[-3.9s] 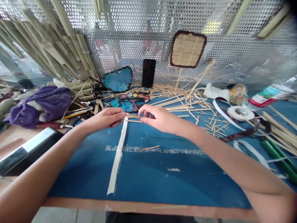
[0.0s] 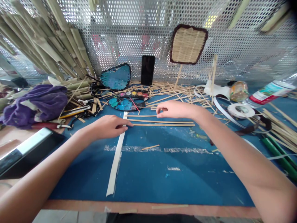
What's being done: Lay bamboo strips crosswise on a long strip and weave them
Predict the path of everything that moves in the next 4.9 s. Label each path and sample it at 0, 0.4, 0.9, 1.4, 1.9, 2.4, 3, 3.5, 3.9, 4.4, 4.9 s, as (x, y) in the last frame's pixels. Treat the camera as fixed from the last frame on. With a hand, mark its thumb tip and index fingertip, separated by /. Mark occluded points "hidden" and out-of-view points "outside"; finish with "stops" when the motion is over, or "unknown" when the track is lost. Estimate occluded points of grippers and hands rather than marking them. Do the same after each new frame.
left hand: (126, 128)/(132, 127) (126, 128)/(131, 127) (126, 128)/(131, 127) (125, 128)/(131, 127) (126, 128)/(131, 126) (123, 121)/(127, 119) (119, 120)/(116, 122) (121, 125)/(117, 128) (126, 128)/(117, 129) (125, 128)/(116, 129) (124, 125)/(117, 129)
right hand: (158, 115)/(159, 115) (162, 120)/(161, 121) (158, 118)/(161, 117) (163, 121)/(164, 119) (166, 118)/(164, 120) (163, 119)/(165, 119) (148, 128)/(153, 132) (150, 126)/(156, 130) (148, 129)/(152, 132) (160, 123)/(163, 126) (170, 108)/(169, 109)

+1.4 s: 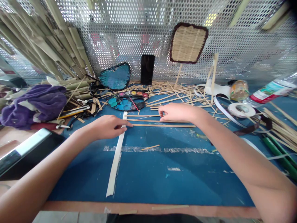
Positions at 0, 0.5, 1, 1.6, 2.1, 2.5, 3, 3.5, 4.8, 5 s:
short bamboo strip: hidden hidden hidden hidden hidden hidden hidden (175, 107) (183, 93) (190, 82)
left hand: (125, 128)/(131, 127) (125, 128)/(131, 126) (122, 121)/(127, 119) (119, 120)/(116, 122) (121, 125)/(117, 128) (125, 128)/(117, 129) (125, 128)/(116, 129) (123, 125)/(117, 129) (126, 125)/(122, 128) (126, 122)/(122, 126)
right hand: (163, 121)/(164, 119) (166, 118)/(164, 120) (163, 119)/(165, 119) (148, 128)/(153, 132) (149, 126)/(156, 130) (148, 129)/(152, 132) (160, 123)/(163, 126) (170, 108)/(169, 109) (174, 88)/(171, 90) (183, 77)/(177, 78)

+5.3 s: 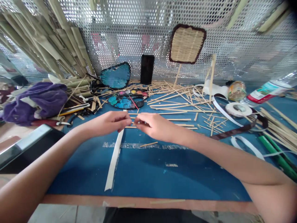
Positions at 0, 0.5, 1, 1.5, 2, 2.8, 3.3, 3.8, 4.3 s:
long bamboo strip: hidden hidden (177, 109) (205, 93) (169, 135) (168, 132) (162, 134) stops
short bamboo strip: (148, 124) (150, 118) hidden hidden hidden hidden hidden hidden hidden
left hand: (131, 121)/(126, 127) (134, 123)/(127, 129) (133, 121)/(128, 127) (127, 120)/(121, 126) (122, 130)/(115, 133) (123, 131)/(113, 134) (122, 131)/(114, 134) (121, 131)/(113, 134) (127, 131)/(114, 135)
right hand: (138, 123)/(138, 125) (143, 116)/(143, 118) (162, 108)/(161, 109) (192, 70)/(187, 66) (130, 131)/(130, 131) (128, 130)/(130, 133) (152, 134)/(151, 135) (158, 132)/(159, 135) (160, 134)/(159, 133)

